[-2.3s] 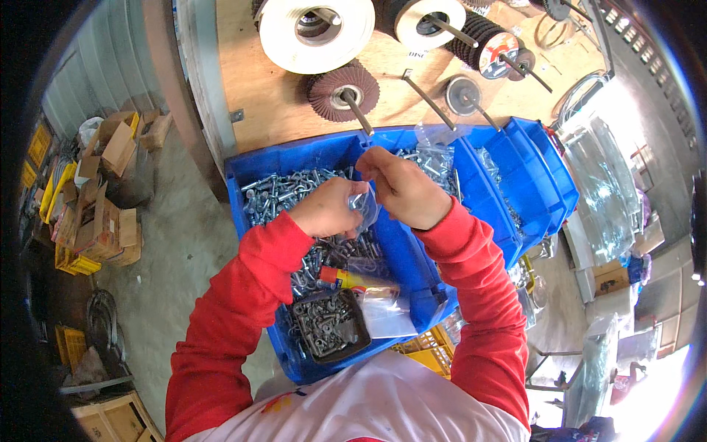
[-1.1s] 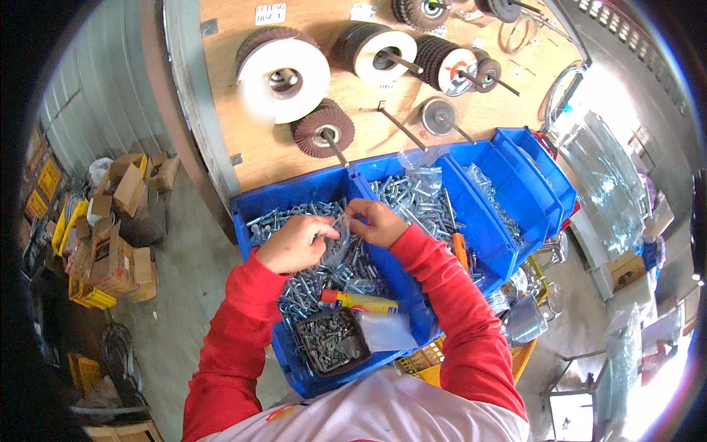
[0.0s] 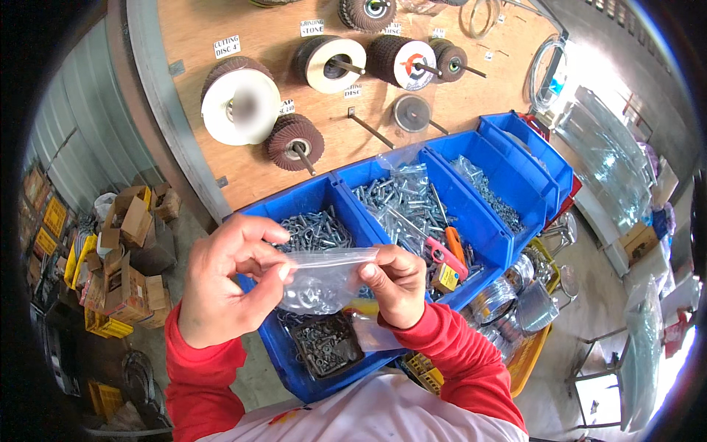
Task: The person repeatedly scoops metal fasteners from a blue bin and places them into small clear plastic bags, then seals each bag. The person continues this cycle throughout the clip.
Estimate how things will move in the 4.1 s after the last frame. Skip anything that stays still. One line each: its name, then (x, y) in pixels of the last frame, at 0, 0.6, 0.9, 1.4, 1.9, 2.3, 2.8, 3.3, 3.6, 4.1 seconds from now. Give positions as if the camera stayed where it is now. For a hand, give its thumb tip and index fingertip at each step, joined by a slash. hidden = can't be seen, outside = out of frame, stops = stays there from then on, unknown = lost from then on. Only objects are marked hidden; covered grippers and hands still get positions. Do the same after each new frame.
small clear zip bag: (323, 281) (363, 302) (366, 312) (375, 308) (400, 298) (455, 312) (416, 211) hidden hidden hidden
small clear zip bag: hidden hidden hidden hidden hidden hidden hidden hidden (365, 269) (390, 272)
left hand: (281, 267)/(281, 237) (355, 291)/(350, 289) (357, 304)/(352, 303) (353, 298)/(348, 300) (371, 291)/(364, 289) (424, 295)/(416, 293) (397, 198)/(390, 186) (354, 292)/(343, 287) (350, 251)/(346, 253) (365, 299)/(350, 303)
right hand: (362, 268)/(357, 266) (366, 284)/(367, 280) (372, 298)/(376, 296) (389, 296)/(395, 294) (434, 286)/(436, 287) (486, 279)/(486, 284) (448, 189)/(454, 180) (388, 340)/(386, 328) (354, 359)/(352, 338) (362, 295)/(369, 299)

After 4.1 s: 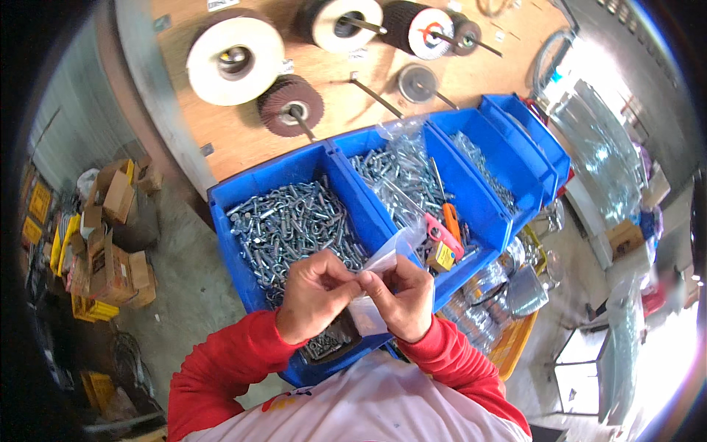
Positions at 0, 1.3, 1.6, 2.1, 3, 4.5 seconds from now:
small clear zip bag: (392, 252) (291, 259) (301, 258) (296, 248) (321, 263) (323, 224)
bunch of metal hook bolts: hidden hidden (311, 206) (319, 180) (320, 262) hidden
left hand: (366, 281)/(349, 285) (277, 269)/(286, 255) (294, 272)/(299, 265) (301, 260)/(299, 257) (335, 273)/(321, 259) (309, 233)/(327, 217)
right hand: (362, 276)/(369, 280) (317, 218)/(319, 216) (322, 214)/(316, 207) (329, 166)/(329, 179) (333, 262)/(328, 250) (409, 183)/(408, 180)

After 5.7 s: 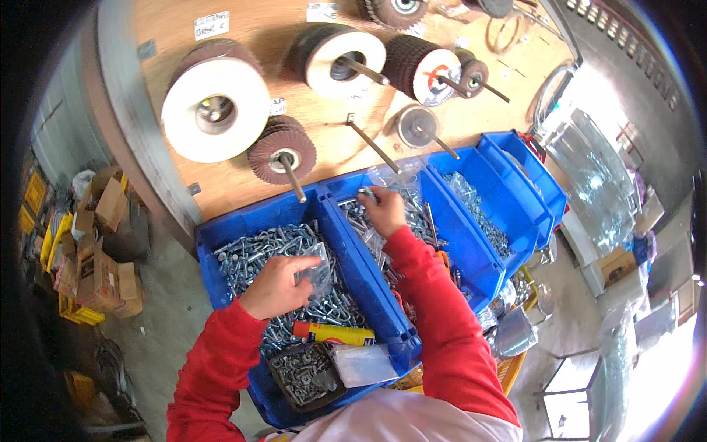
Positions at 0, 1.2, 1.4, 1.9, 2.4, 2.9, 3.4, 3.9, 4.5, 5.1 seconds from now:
small clear zip bag: (316, 271) (311, 265) (306, 271) (297, 277) (299, 284) (306, 283) (328, 290) (333, 275) (327, 271) (321, 273)
handful of small metal nuts: hidden hidden hidden hidden hidden (507, 246) (440, 279) (346, 248) hidden hidden
left hand: (306, 282)/(320, 263) (300, 277)/(323, 242) (294, 280)/(321, 248) (273, 289)/(288, 254) (274, 294)/(288, 258) (283, 295)/(300, 260) (312, 297)/(333, 269) (320, 293)/(339, 264) (316, 285)/(327, 255) (306, 283)/(327, 257)
right hand: (358, 199)/(362, 194) (315, 268)/(334, 254) (333, 269)/(329, 253) (478, 235)/(479, 231) (464, 250)/(468, 243) (515, 237)/(506, 232) (446, 269)/(432, 262) (336, 254)/(332, 242) (320, 240)/(310, 231) (330, 248)/(342, 242)

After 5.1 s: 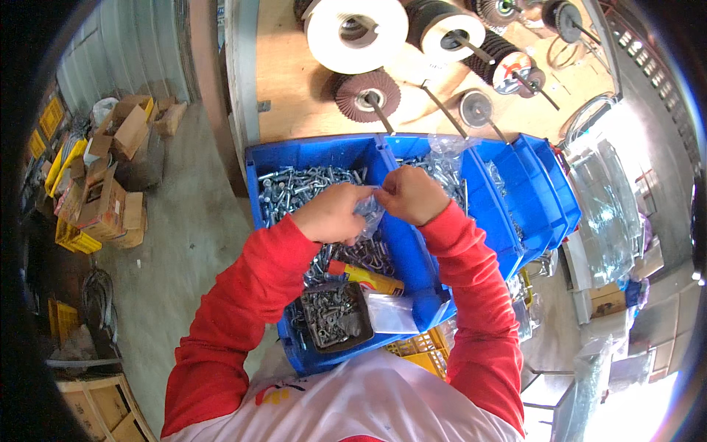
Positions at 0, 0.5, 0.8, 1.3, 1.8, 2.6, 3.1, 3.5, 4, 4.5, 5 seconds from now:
small clear zip bag: (369, 215) (360, 213) (351, 207) (345, 208) (388, 236) (434, 282) (469, 290) (486, 312) (440, 215) hidden hidden
stack of empty clear zip bags: (391, 313) (391, 313) (391, 313) (391, 313) (391, 313) (391, 313) (391, 313) (391, 313) (391, 313) (396, 314) (408, 322)
left hand: (355, 221)/(377, 201) (345, 214)/(332, 212) (335, 207)/(330, 204) (324, 194)/(336, 174) (387, 208)/(380, 208) (421, 272)/(414, 268) (455, 275)/(446, 269) (471, 293)/(471, 293) (414, 198)/(407, 198) (380, 333)/(373, 300) (394, 318)/(390, 309)
right hand: (384, 193)/(394, 192) (385, 191)/(395, 195) (376, 197)/(385, 201) (372, 192)/(371, 188) (399, 202)/(402, 197) (470, 266)/(467, 267) (510, 284)/(505, 283) (529, 290)/(517, 296) (493, 200)/(491, 197) (408, 333)/(416, 324) (405, 340)/(430, 320)

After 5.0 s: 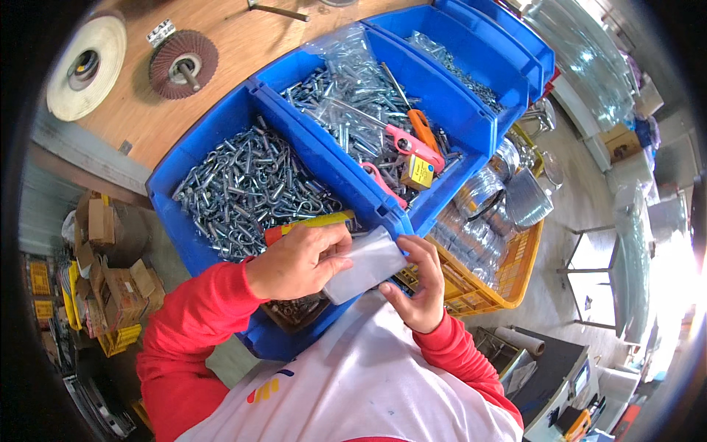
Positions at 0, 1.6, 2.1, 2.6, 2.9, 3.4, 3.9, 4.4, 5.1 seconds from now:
small clear zip bag: hidden (172, 122) (302, 217) (302, 267) (277, 237) (262, 235) (185, 185) (219, 165) (250, 164)
stack of empty clear zip bags: (365, 265) (329, 244) (315, 227) stops
bunch of metal hook bolts: hidden hidden hidden hidden hidden hidden (237, 142) (236, 118) hidden
left hand: (349, 266)/(340, 258) (156, 148)/(175, 142) (288, 238)/(300, 227) (283, 280)/(292, 273) (292, 275)/(283, 283) (238, 256)/(233, 264) (187, 193)/(187, 177) (227, 182)/(224, 163) (239, 167)/(237, 149)
right hand: (379, 282)/(400, 247) (363, 252)/(359, 241) (336, 260)/(346, 207) (309, 259)/(320, 239) (281, 308)/(306, 276) (295, 225)/(314, 235) (240, 151)/(238, 146) (228, 127)/(235, 135) (224, 162)/(239, 138)

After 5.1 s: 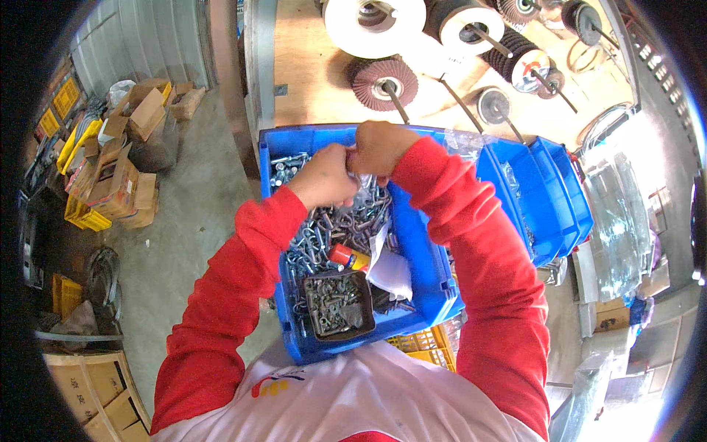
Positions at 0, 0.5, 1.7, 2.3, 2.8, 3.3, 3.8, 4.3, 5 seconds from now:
small clear zip bag: (362, 190) (333, 193) (324, 228) (307, 204) (317, 210) (324, 210) (326, 212) (323, 211) (362, 202)
left hand: (355, 186)/(357, 171) (320, 201)/(334, 186) (297, 239)/(312, 227) (290, 199)/(314, 184) (306, 209)/(325, 197) (321, 208)/(330, 198) (325, 210)/(332, 195) (314, 211)/(336, 193) (347, 207)/(366, 183)
right hand: (352, 175)/(369, 166) (355, 196)/(348, 189) (349, 235)/(341, 230) (357, 171)/(357, 168) (373, 181)/(378, 174) (377, 159)/(378, 154) (380, 168)/(380, 166) (339, 209)/(349, 183) (420, 170)/(419, 163)

